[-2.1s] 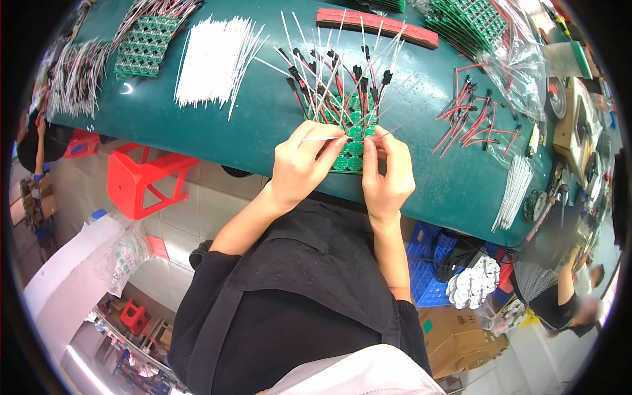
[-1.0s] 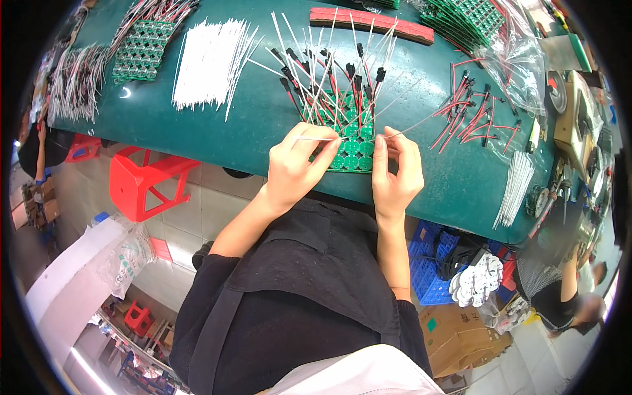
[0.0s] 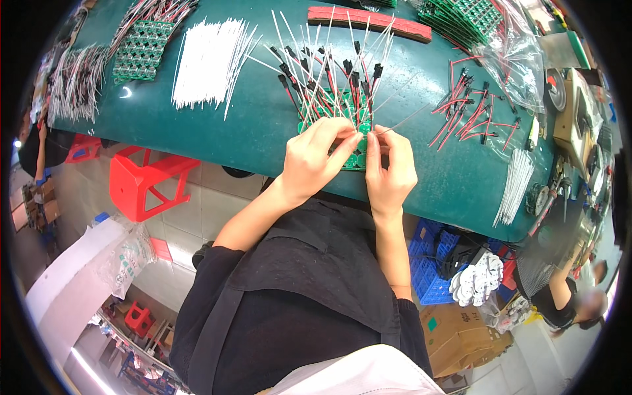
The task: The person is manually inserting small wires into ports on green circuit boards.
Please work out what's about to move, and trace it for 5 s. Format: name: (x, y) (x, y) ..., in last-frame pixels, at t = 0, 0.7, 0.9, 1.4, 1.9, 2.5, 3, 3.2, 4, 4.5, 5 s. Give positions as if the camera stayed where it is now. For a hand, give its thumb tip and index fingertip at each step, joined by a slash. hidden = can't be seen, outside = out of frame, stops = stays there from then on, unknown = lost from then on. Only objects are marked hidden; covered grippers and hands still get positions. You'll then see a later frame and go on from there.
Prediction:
thin gray wire: (398, 124) (372, 103) (371, 102) hidden hidden hidden hidden hidden hidden hidden hidden
red and black wire with connector: (449, 129) (449, 129) (449, 129) (449, 129) (449, 138) (316, 148) (330, 137) (328, 141) (351, 120) stops
red and black wire with connector: (443, 127) (443, 127) (443, 127) (443, 127) (443, 127) (443, 127) (443, 127) (448, 129) (441, 146) (325, 134) (321, 125)
left hand: (357, 137)/(350, 128) (357, 134)/(350, 125) (357, 133)/(350, 124) (361, 133)/(351, 126) (364, 179)/(369, 171) (340, 162)/(343, 152) (343, 147)/(340, 139) (343, 148)/(340, 140) (353, 144)/(344, 125) (344, 155)/(341, 141) (336, 136)/(334, 130)
right hand: (372, 136)/(380, 130) (376, 135)/(381, 124) (377, 136)/(381, 126) (407, 139)/(413, 136) (440, 158)/(445, 164) (375, 154)/(390, 149) (435, 150)/(445, 154) (438, 152)/(444, 155) (417, 173)/(430, 164) (357, 164)/(364, 157) (444, 132)/(453, 136)

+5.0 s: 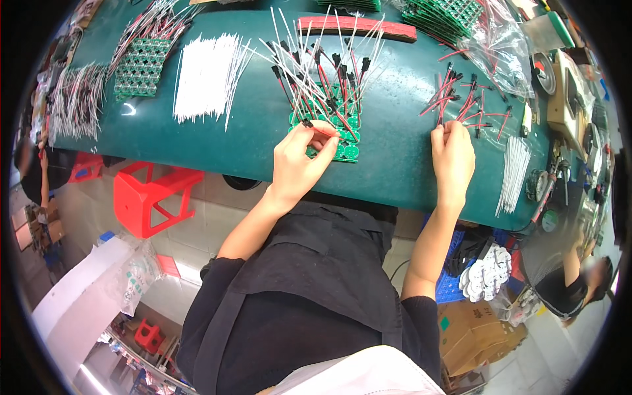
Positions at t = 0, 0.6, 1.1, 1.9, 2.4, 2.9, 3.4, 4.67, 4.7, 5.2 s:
red and black wire with connector: (319, 129) (324, 134) (335, 119) stops
red and black wire with connector: (442, 107) (441, 130) (432, 165) (301, 131) (300, 135) (304, 142) (324, 117) stops
red and black wire with connector: hidden (430, 117) (430, 117) (431, 112) (447, 132) (454, 130) (378, 133) (291, 149) (292, 151) (310, 117)
red and black wire with connector: hidden hidden hidden hidden hidden hidden hidden (469, 132) (469, 132) (407, 143)
left hand: (334, 140)/(332, 134) (337, 141)/(332, 139) (344, 137)/(336, 125) (321, 140)/(318, 132) (320, 140)/(317, 133) (322, 141)/(317, 135) (328, 141)/(318, 132) (311, 139)/(307, 135) (310, 138)/(306, 135) (315, 135)/(300, 129)
right hand: (439, 128)/(448, 131) (441, 149)/(446, 150) (446, 186)/(450, 188) (413, 127)/(427, 133) (433, 154)/(436, 156) (441, 159)/(447, 140) (372, 171)/(374, 168) (459, 142)/(457, 143) (460, 145)/(458, 145) (387, 177)/(389, 165)

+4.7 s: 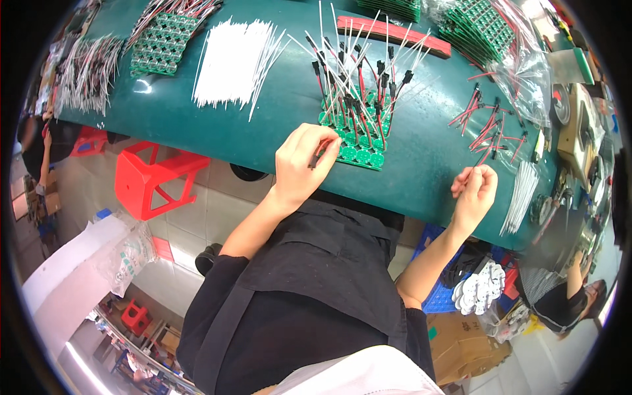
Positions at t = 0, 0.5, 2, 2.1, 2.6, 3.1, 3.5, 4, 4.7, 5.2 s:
red and black wire with connector: (320, 152) (343, 120) stops
red and black wire with connector: (486, 153) (433, 159) (294, 138) (296, 139) (299, 138) (321, 121) (327, 115) stops
small bunch of white wires: hidden hidden hidden hidden hidden hidden hidden (231, 64) (228, 85) (267, 116)
small bunch of gray wires: hidden hidden hidden hidden hidden hidden (518, 186) (523, 184) (530, 216) (448, 197)
left hand: (335, 141)/(332, 137) (340, 137)/(326, 130) (320, 141)/(318, 134) (320, 141)/(319, 134) (322, 141)/(319, 135) (322, 137)/(319, 126) (316, 135)/(304, 123) (237, 66)/(228, 69) (227, 68)/(228, 72) (284, 123)/(285, 114)
right hand: (476, 164)/(474, 165) (408, 189)/(411, 178) (378, 166)/(383, 162) (379, 166)/(384, 162) (377, 167)/(382, 163) (398, 169)/(405, 167) (511, 201)/(514, 204) (521, 203)/(524, 203) (513, 214)/(512, 206) (425, 178)/(427, 173)

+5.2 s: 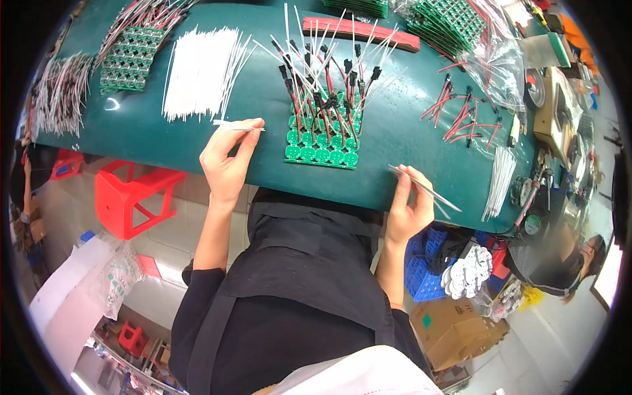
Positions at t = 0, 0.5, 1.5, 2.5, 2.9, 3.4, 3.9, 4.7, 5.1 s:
small bunch of white wires: (238, 125) (260, 125) (263, 133) (263, 133) (265, 135) (263, 139) (295, 140) (278, 139) (284, 135)
small bunch of gray wires: (427, 189) (365, 152) (337, 139) (348, 138) (360, 142) (359, 142) (351, 140) (362, 142) (372, 142)
left hand: (255, 130)/(256, 121) (280, 143)/(280, 132) (285, 144)/(283, 133) (284, 143)/(284, 134) (286, 143)/(285, 135) (285, 143)/(284, 134) (289, 145)/(291, 130) (299, 146)/(296, 140) (300, 145)/(298, 139)
right hand: (402, 172)/(403, 167) (325, 154)/(331, 148) (307, 144)/(314, 141) (316, 147)/(320, 135) (326, 148)/(332, 141) (325, 146)/(332, 140) (324, 144)/(331, 138) (333, 148)/(339, 140) (341, 146)/(346, 140)

